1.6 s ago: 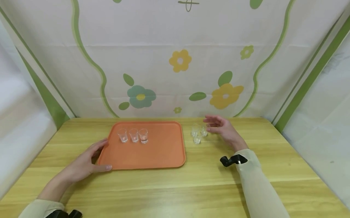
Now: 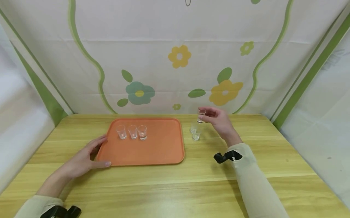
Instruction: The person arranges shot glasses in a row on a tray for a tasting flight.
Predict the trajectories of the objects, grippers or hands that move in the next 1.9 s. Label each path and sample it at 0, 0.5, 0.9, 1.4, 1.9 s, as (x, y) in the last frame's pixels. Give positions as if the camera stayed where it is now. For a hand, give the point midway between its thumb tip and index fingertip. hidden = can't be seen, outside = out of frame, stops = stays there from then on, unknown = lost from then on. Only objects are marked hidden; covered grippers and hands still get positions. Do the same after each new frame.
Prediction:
clear shot glass: (201, 116) (191, 119) (186, 122) (177, 125) (168, 131)
right hand: (200, 113) (187, 117) (183, 119) (174, 122) (165, 128)

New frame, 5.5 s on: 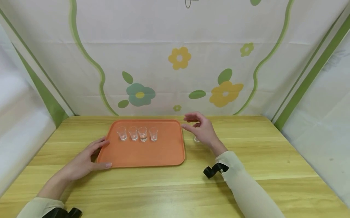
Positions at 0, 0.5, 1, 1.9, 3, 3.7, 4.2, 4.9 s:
clear shot glass: (197, 139) (197, 139) (197, 139) (198, 136) (193, 133) (187, 131) (180, 131) (167, 134)
right hand: (184, 120) (200, 120) (202, 130) (198, 136) (193, 133) (186, 131) (177, 131) (164, 133)

